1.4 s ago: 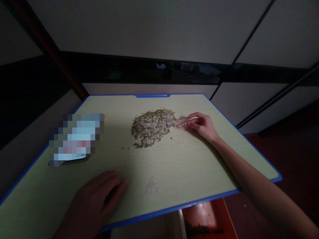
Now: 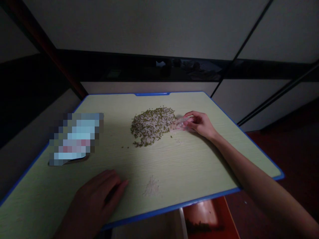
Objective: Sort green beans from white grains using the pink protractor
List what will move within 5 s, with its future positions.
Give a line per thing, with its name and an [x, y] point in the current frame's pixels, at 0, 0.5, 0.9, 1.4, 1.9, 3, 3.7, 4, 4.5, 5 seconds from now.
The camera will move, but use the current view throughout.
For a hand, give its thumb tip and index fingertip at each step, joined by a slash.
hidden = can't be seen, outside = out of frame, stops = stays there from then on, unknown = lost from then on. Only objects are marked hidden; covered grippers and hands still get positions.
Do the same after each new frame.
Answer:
translucent pink protractor: [182, 123] [182, 122] [180, 125] [180, 130] [181, 129] [178, 131] [179, 136] [181, 132] [183, 128] [181, 126]
right hand: [183, 124]/[184, 119] [182, 125]/[183, 120] [182, 125]/[182, 121] [183, 130]/[183, 125] [185, 130]/[185, 125] [181, 131]/[180, 125] [183, 135]/[182, 129] [184, 132]/[183, 127] [184, 130]/[185, 124] [183, 128]/[184, 123]

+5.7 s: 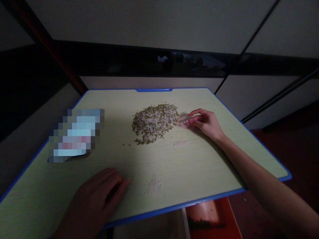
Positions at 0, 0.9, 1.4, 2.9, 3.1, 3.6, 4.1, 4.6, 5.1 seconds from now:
translucent pink protractor: [185, 120] [184, 122] [183, 122] [181, 124] [182, 123] [180, 123] [179, 124] [179, 125] [178, 126]
right hand: [188, 122]/[190, 117] [186, 124]/[187, 118] [186, 124]/[187, 119] [184, 126]/[185, 120] [185, 125]/[185, 120] [183, 125]/[184, 120] [183, 126]/[183, 121] stops

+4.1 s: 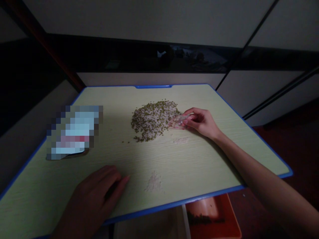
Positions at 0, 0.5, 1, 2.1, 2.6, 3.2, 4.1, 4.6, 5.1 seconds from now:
right hand: [182, 123]/[183, 118] [183, 124]/[182, 119] [182, 125]/[182, 120] [179, 125]/[180, 121] [180, 124]/[180, 118] [179, 125]/[179, 120] [178, 125]/[177, 119] [177, 124]/[175, 119] [178, 126]/[177, 120]

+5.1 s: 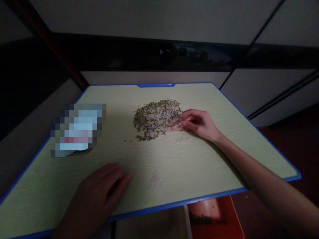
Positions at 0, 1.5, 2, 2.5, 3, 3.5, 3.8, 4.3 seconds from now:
translucent pink protractor: [176, 123] [176, 126] [176, 131] [176, 128] [174, 129] [173, 127] [177, 125] [177, 124]
right hand: [181, 125]/[180, 119] [179, 127]/[178, 122] [180, 131]/[178, 125] [181, 129]/[179, 124] [177, 130]/[176, 125] [177, 128]/[176, 123] [180, 125]/[179, 120] [180, 125]/[179, 120]

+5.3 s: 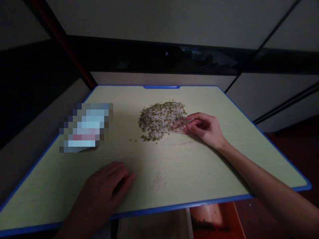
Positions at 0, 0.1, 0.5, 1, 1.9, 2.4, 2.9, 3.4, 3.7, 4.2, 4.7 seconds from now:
translucent pink protractor: [183, 125] [180, 127] [182, 125] [180, 126] [180, 128] [178, 131] [179, 130] [178, 130] [178, 129] [183, 126] [178, 131]
right hand: [186, 127]/[184, 122] [184, 128]/[182, 123] [187, 127]/[185, 122] [183, 127]/[181, 122] [184, 129]/[182, 124] [183, 132]/[181, 127] [184, 131]/[182, 126] [183, 131]/[180, 126] [183, 131]/[180, 126] [187, 129]/[186, 123] [183, 133]/[180, 127]

